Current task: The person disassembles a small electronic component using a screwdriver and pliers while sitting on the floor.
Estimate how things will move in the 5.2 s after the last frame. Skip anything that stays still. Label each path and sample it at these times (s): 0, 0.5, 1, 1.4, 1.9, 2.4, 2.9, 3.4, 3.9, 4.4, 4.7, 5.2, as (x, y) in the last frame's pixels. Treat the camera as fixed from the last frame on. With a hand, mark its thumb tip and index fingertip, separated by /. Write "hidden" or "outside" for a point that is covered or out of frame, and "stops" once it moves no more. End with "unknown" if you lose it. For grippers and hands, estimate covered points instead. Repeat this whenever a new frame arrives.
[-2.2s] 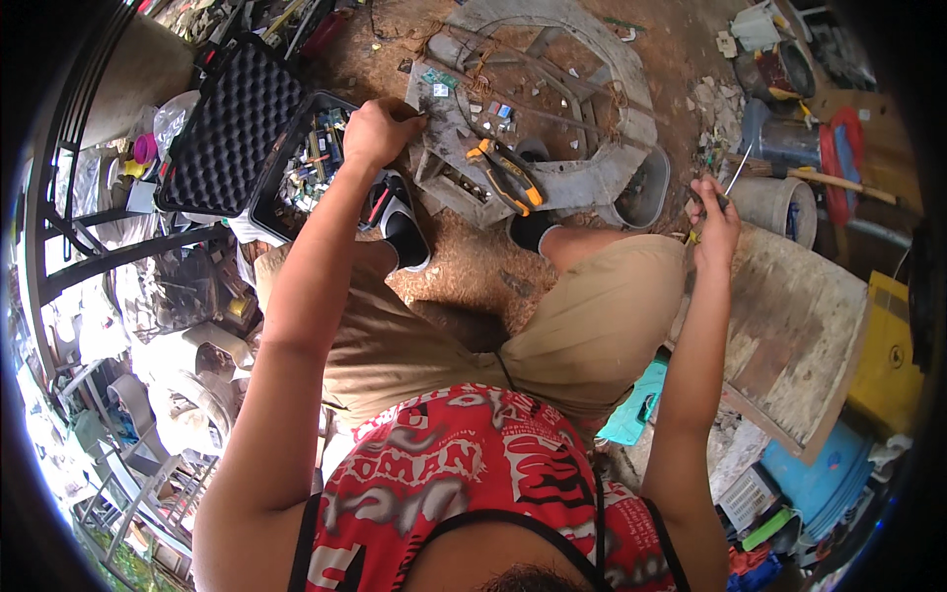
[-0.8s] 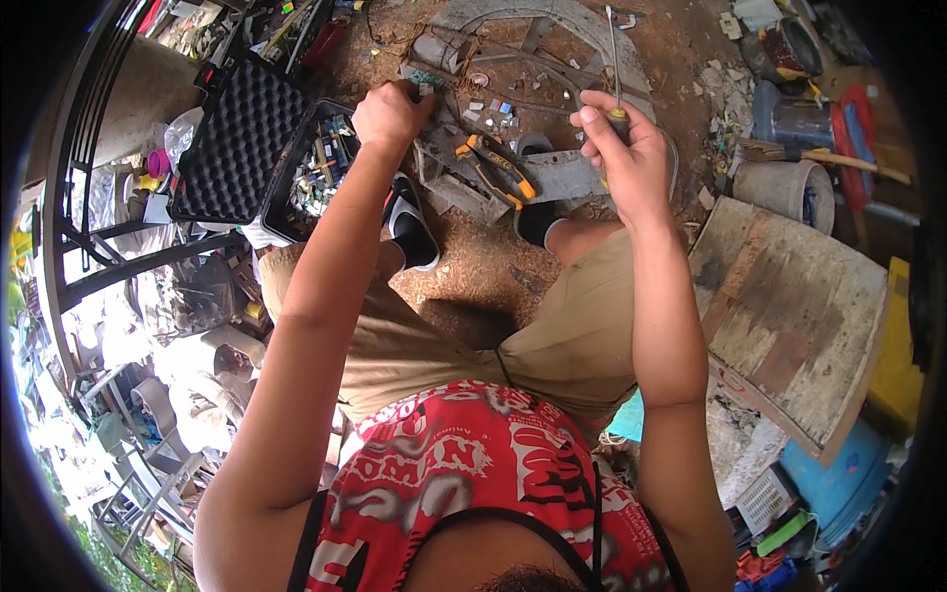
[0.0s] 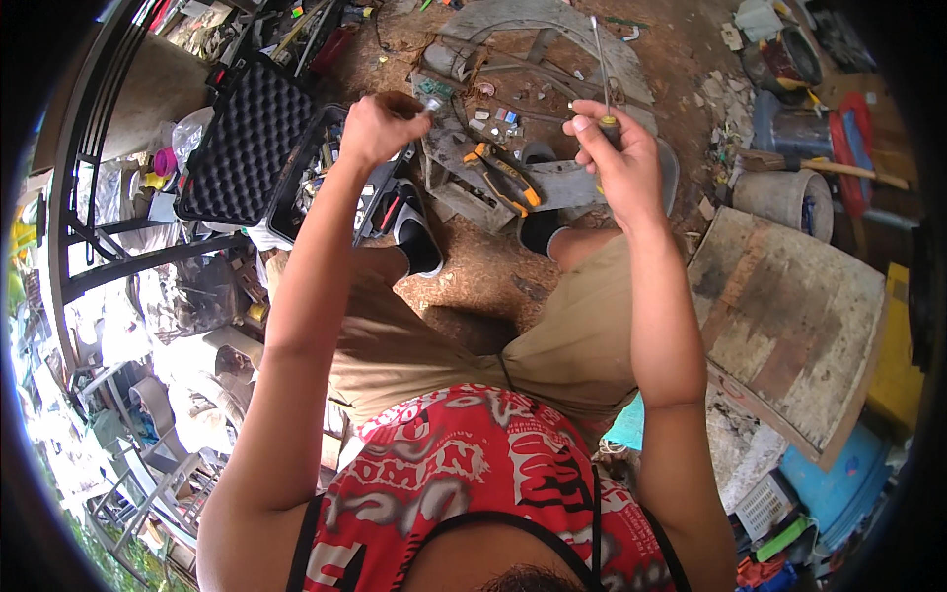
yellow and black screwdriver: (608, 115) (518, 120) (517, 93) (484, 96) (495, 68) (453, 98) (447, 90) (441, 79) (435, 71) (426, 63) (470, 94) (466, 92)
small green circuit board with metal cover: (431, 105) (479, 138) (457, 133) (455, 140) (440, 112) (451, 135) (448, 133) (448, 133) (453, 131) (455, 123) stops
left hand: (426, 124)/(410, 113) (471, 161)/(463, 121) (448, 143)/(445, 133) (454, 145)/(448, 136) (437, 118)/(438, 112) (446, 142)/(445, 133) (445, 137)/(443, 129) (445, 137)/(443, 130) (451, 136)/(442, 127) (454, 126)/(447, 122) (457, 127)/(447, 126) (458, 131)/(447, 129)
right hand: (570, 119)/(568, 111) (491, 138)/(482, 130) (533, 116)/(517, 74) (514, 101)/(508, 61) (510, 65)/(530, 39) (462, 98)/(464, 52) (442, 100)/(440, 62) (424, 95)/(422, 48) (410, 94)/(418, 48) (399, 89)/(408, 35) (430, 98)/(482, 2) (511, 191)/(527, 143)

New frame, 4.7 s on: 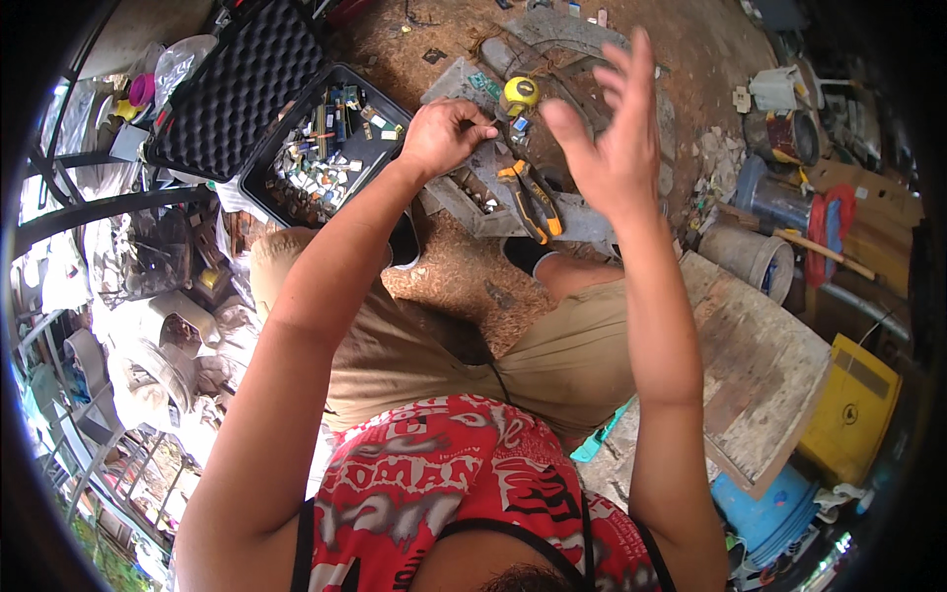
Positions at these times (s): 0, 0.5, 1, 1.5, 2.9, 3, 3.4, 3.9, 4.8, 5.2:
yellow and black screwdriver: (516, 102) (514, 99) (522, 94) (515, 97) (514, 92) (520, 89) (523, 87) (577, 153) (595, 211) (583, 210)
orange and black pliers: (527, 194) (532, 184) (574, 108) (570, 123) (562, 109) (616, 90) (625, 131) (536, 190) stops
left hand: (493, 133)/(481, 127) (494, 136)/(480, 131) (495, 137)/(480, 131) (493, 133)/(478, 127) (492, 134)/(477, 130) (495, 134)/(480, 130) (490, 133)/(478, 128) (485, 120)/(474, 113) (499, 129)/(506, 116) (502, 125)/(509, 110)
right hand: (531, 118)/(616, 40) (533, 214)/(559, 169) (589, 152)/(623, 65) (578, 166)/(598, 80) (576, 162)/(596, 78) (588, 149)/(621, 62) (591, 164)/(631, 132) (565, 168)/(579, 136) (610, 237)/(609, 195) (596, 233)/(594, 195)

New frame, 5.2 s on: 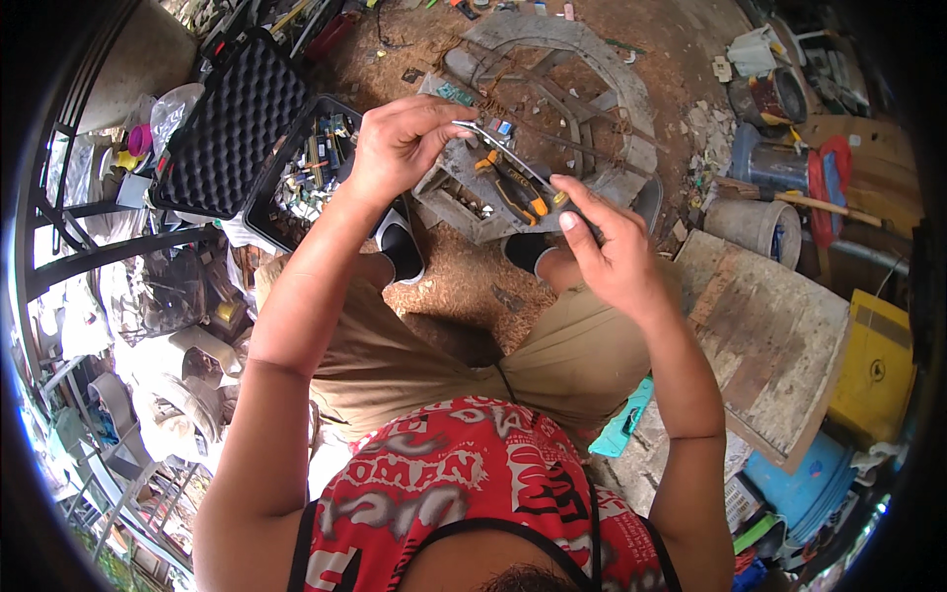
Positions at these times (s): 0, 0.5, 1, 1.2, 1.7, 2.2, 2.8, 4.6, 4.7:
yellow and black screwdriver: (553, 194) (551, 188) (555, 181) (571, 178) (567, 171) (558, 167) (629, 134) (705, 222) (703, 228)
small green circuit board with metal cover: (463, 124) (470, 130) (479, 116) (482, 119) (467, 106) (466, 110) (482, 111) hidden hidden
left hand: (465, 127)/(469, 112) (470, 133)/(476, 116) (488, 127)/(491, 91) (490, 131)/(494, 93) (465, 109)/(481, 86) (466, 116)/(477, 88) (474, 118)/(501, 94) (450, 105)/(436, 95) (455, 106)/(439, 95)
right hand: (570, 214)/(561, 178) (566, 210)/(559, 174) (565, 204)/(562, 166) (585, 196)/(577, 162) (581, 191)/(572, 155) (572, 188)/(564, 152) (615, 154)/(603, 121) (688, 210)/(687, 214) (688, 219)/(687, 223)

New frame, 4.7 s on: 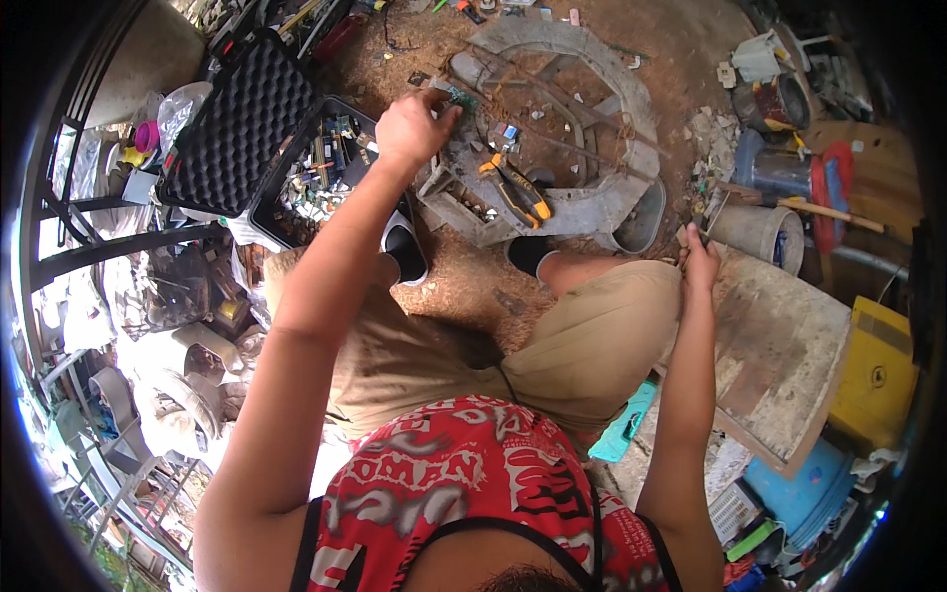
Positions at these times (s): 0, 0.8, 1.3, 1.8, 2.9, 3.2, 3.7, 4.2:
yellow and black screwdriver: (703, 231) (707, 221) (715, 227) (603, 145) (491, 106) (491, 105) (525, 108) (501, 101)
small green circuit board: hidden hidden hidden (504, 106) (462, 121) (459, 127) (457, 151) (461, 150)
left hand: (456, 109)/(440, 99) (470, 107)/(441, 92) (471, 103)/(441, 110) (491, 107)/(491, 116) (454, 132)/(458, 104) (455, 135)/(447, 128) (455, 157)/(449, 147) (460, 156)/(453, 145)
right hand: (688, 221)/(687, 225) (700, 211)/(693, 204) (710, 211)/(701, 201) (579, 130)/(574, 113) (470, 122)/(465, 111) (480, 126)/(479, 100) (549, 121)/(542, 95) (489, 112)/(507, 70)

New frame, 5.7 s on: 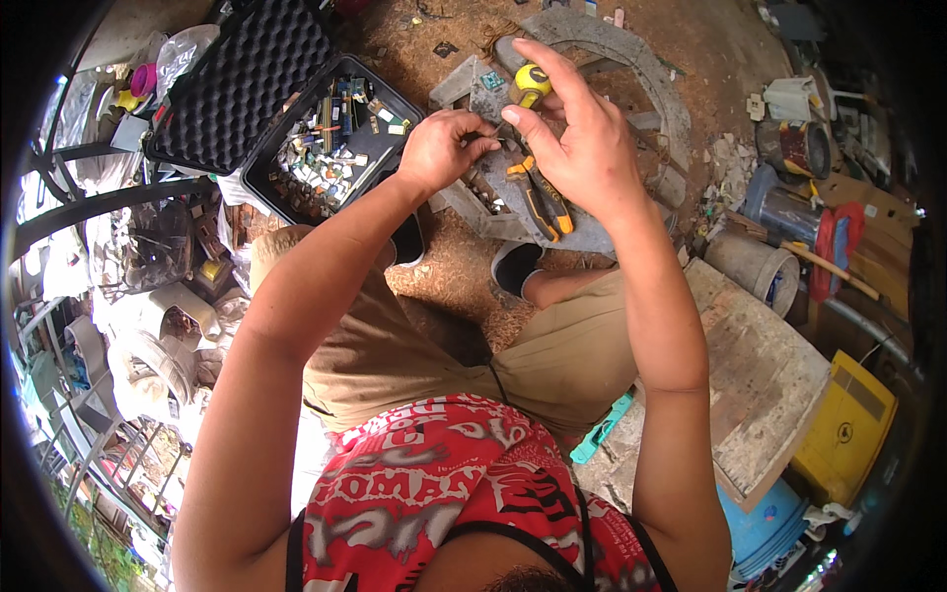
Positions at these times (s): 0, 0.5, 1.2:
right hand: (510, 112)/(522, 45) (504, 127)/(533, 40) (504, 116)/(504, 52)

